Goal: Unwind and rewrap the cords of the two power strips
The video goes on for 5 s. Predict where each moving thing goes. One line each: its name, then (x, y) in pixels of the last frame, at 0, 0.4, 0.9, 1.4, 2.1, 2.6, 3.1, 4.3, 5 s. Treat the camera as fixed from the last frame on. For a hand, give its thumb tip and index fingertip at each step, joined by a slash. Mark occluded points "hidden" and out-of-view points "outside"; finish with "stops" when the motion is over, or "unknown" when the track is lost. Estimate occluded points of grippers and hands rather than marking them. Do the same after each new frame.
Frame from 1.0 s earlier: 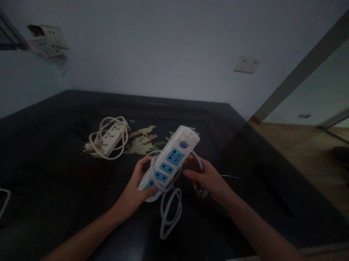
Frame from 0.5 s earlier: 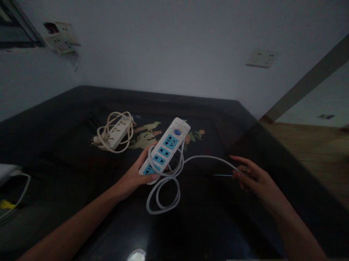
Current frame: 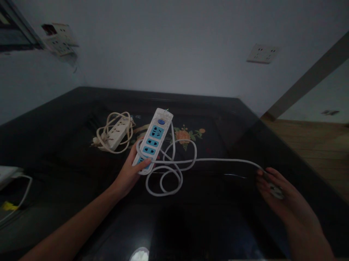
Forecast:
white power strip with blue sockets and cord: (153, 142) (157, 145) (161, 148) (163, 150) (183, 173) (181, 171) (182, 172) (162, 152) (167, 159)
left hand: (154, 157)/(146, 139) (156, 161)/(147, 141) (159, 163)/(151, 143) (159, 165)/(153, 145) (167, 193)/(172, 163) (171, 191)/(169, 156) (172, 199)/(176, 166) (160, 164)/(155, 152) (164, 170)/(158, 155)
right hand: (264, 176)/(267, 170) (247, 184)/(247, 180) (177, 204)/(172, 192) (210, 157)/(209, 166) (221, 160)/(215, 151) (198, 179)/(181, 171) (196, 182)/(180, 177) (254, 150)/(254, 144) (232, 158)/(226, 148)

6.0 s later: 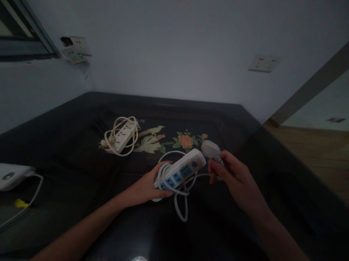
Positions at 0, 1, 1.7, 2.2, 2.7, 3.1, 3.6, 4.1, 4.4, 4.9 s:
white power strip with blue sockets and cord: (179, 174) (183, 181) (182, 178) (183, 178) stops
left hand: (172, 194)/(173, 164) (176, 172)/(174, 163) (165, 154)/(165, 156) (172, 152)/(165, 162) (175, 173)/(179, 159) (181, 183)/(179, 160) (180, 185)/(181, 162) (179, 182)/(179, 159) (179, 181)/(179, 161) (179, 177)/(175, 166)
right hand: (210, 162)/(209, 168) (191, 176)/(187, 175) (180, 183)/(173, 175) (180, 183)/(175, 179) (182, 183)/(177, 177) (234, 156)/(230, 155) (206, 134)/(204, 133) (192, 152)/(192, 155) (185, 150)/(186, 153) (188, 162)/(186, 162)

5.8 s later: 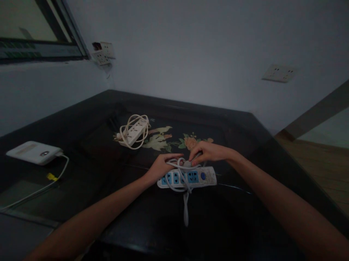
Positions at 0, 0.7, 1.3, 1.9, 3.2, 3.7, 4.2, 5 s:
white power strip with blue sockets and cord: (187, 178) (184, 175) (183, 178) (184, 177) (210, 184) (210, 184) (207, 185) (198, 201)
left hand: (182, 165)/(183, 157) (180, 164)/(182, 161) (173, 158)/(181, 156) (178, 159)/(174, 159) (163, 149)/(164, 142) (173, 188)/(181, 186) (189, 192)/(190, 192) (160, 165)/(159, 151)
right hand: (191, 166)/(189, 165) (185, 162)/(177, 153) (182, 160)/(184, 158) (207, 160)/(207, 151) (221, 166)/(217, 156) (220, 165)/(216, 155) (215, 166)/(210, 156) (210, 176)/(203, 167)

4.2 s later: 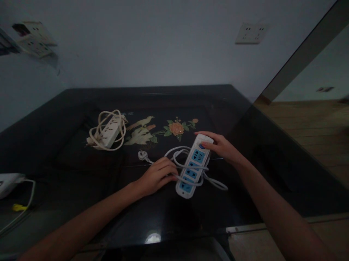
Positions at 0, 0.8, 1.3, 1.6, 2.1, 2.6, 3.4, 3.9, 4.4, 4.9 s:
white power strip with blue sockets and cord: (194, 166) (189, 182) (189, 182) (190, 184) (189, 185) stops
left hand: (177, 178)/(179, 177) (145, 159)/(141, 145) (138, 162)/(138, 155) (153, 178)/(155, 165) (172, 184)/(178, 179) (172, 190)/(179, 179) (164, 185)/(168, 174) (165, 195)/(171, 187) (171, 180)/(176, 172) (177, 185)/(181, 171)
right hand: (199, 146)/(193, 136) (195, 157)/(188, 149) (194, 168)/(187, 160) (186, 188)/(179, 169) (182, 192)/(183, 192) (178, 186)/(180, 187) (182, 181)/(182, 187) (186, 175)/(183, 182) (181, 186)/(175, 181) (183, 192)/(177, 187)

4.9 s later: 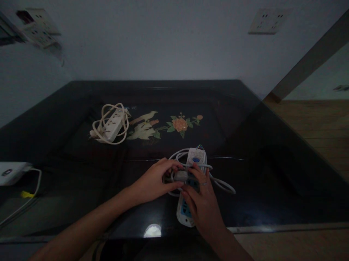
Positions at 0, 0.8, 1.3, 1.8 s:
left hand: (179, 183)/(184, 169) (172, 208)/(177, 204) (178, 228)/(183, 195) (185, 226)/(189, 197)
right hand: (185, 190)/(178, 185) (186, 191)/(181, 189) (220, 192)/(208, 180) (205, 185)/(199, 171)

